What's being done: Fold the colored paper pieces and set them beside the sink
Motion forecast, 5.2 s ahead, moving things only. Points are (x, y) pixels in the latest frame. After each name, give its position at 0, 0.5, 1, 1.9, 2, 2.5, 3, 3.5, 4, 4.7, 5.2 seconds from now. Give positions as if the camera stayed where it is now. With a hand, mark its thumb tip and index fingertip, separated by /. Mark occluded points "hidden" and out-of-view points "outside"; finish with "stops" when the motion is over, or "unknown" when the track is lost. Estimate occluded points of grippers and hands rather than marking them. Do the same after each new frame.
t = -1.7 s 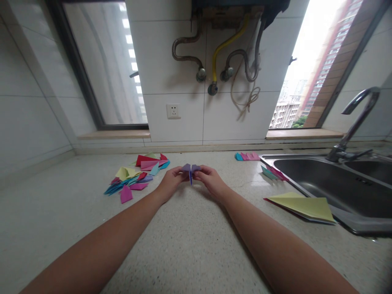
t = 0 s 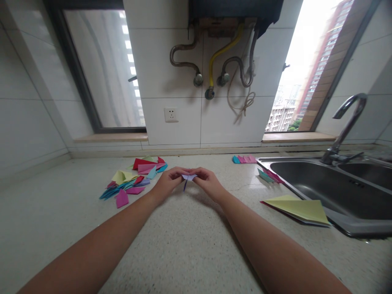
purple paper airplane: (188, 178) (188, 178) (186, 177) (187, 177) (187, 177) (187, 177) (187, 175) (188, 171) (188, 175) (189, 178) (202, 165)
left hand: (186, 177)/(190, 175) (187, 180)/(190, 177) (186, 183)/(183, 180) (187, 184)/(186, 181) (187, 184)/(186, 181) (188, 184)/(187, 181) (183, 178)/(184, 166) (181, 176)/(184, 178) (181, 174)/(181, 175) (180, 173)/(183, 175) (182, 175)/(185, 177)
right hand: (192, 178)/(190, 175) (192, 179)/(190, 176) (191, 180)/(192, 180) (189, 182)/(189, 180) (190, 182)/(189, 181) (189, 184)/(190, 183) (197, 171)/(197, 174) (201, 166)/(202, 168) (201, 170)/(201, 162) (201, 170)/(199, 169) (209, 164)/(208, 163)

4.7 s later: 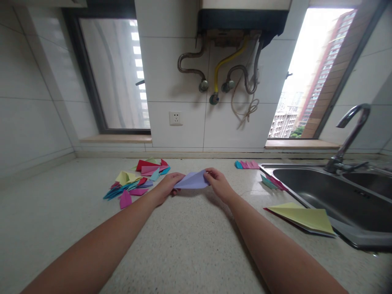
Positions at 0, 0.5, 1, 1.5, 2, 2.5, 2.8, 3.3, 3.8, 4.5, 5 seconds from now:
purple paper airplane: (193, 181) (205, 169) (212, 173) (217, 175) (199, 180) (197, 176) (195, 175) (194, 175) (194, 180) (290, 196) (310, 206)
left hand: (184, 176)/(187, 178) (186, 179)/(188, 180) (188, 183)/(189, 185) (188, 185)/(190, 187) (186, 175)/(190, 184) (186, 179)/(187, 180) (183, 177)/(184, 178) (182, 176)/(183, 177) (182, 176)/(184, 179) (184, 181)/(187, 186) (185, 182)/(188, 188)
right hand: (205, 174)/(203, 172) (213, 169)/(212, 167) (215, 168)/(212, 166) (216, 170)/(214, 166) (211, 174)/(208, 172) (210, 174)/(207, 170) (208, 176)/(204, 172) (206, 175)/(202, 170) (209, 175)/(204, 173) (310, 193)/(303, 192) (332, 204)/(326, 204)

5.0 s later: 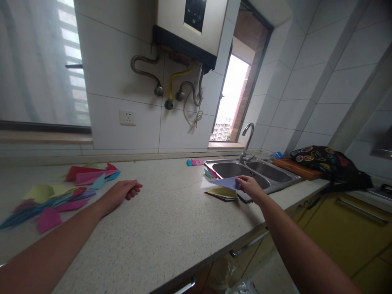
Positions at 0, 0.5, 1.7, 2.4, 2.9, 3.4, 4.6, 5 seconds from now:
small light blue folded paper: (98, 182) (98, 182) (98, 182) (98, 182) (98, 182) (98, 182) (115, 176) (128, 175)
left hand: (139, 181)/(142, 187) (139, 181)/(142, 188) (141, 182)/(144, 188) (146, 193)/(147, 194) (124, 180)/(126, 173) (105, 181)/(107, 172) (111, 181)/(112, 178) (128, 177)/(128, 174)
right hand: (236, 179)/(234, 180) (233, 182)/(231, 182) (151, 185)/(145, 185) (150, 193)/(147, 191) stops

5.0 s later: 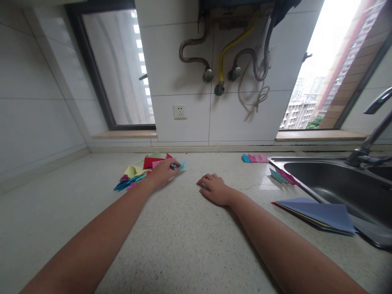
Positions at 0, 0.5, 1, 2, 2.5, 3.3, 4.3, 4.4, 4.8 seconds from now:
small light blue folded paper: (180, 167) (199, 175) (201, 175) (197, 176) (198, 174) (196, 176) (197, 178) (198, 178) (201, 177)
left hand: (180, 169)/(180, 167) (197, 179)/(197, 176) (200, 183)/(200, 179) (194, 178)/(197, 176) (196, 178)/(198, 176) (198, 179)/(198, 180) (200, 182)/(197, 180) (199, 181)/(196, 179) (197, 179)/(196, 180)
right hand: (201, 190)/(198, 186) (204, 177)/(202, 172) (202, 178)/(200, 176) stops

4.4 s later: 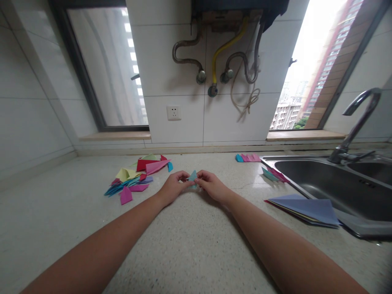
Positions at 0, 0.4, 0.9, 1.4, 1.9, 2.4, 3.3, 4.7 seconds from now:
left hand: (194, 182)/(192, 180) (193, 180)/(192, 181) (195, 184)/(194, 187) (192, 178)/(195, 179) (193, 180)/(193, 177) (193, 180)/(194, 177) (193, 181)/(192, 174) (185, 172)/(186, 175)
right hand: (195, 180)/(195, 181) (195, 179)/(196, 180) (195, 183)/(196, 184) (200, 176)/(200, 176) (199, 175)/(200, 169) (196, 177)/(200, 172) (194, 181)/(194, 176) (196, 184)/(192, 183)

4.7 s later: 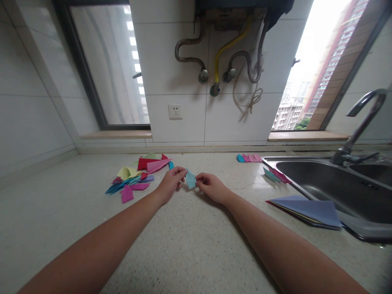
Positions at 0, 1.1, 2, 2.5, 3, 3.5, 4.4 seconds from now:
left hand: (187, 171)/(187, 174) (189, 174)/(190, 179) (192, 175)/(191, 178) stops

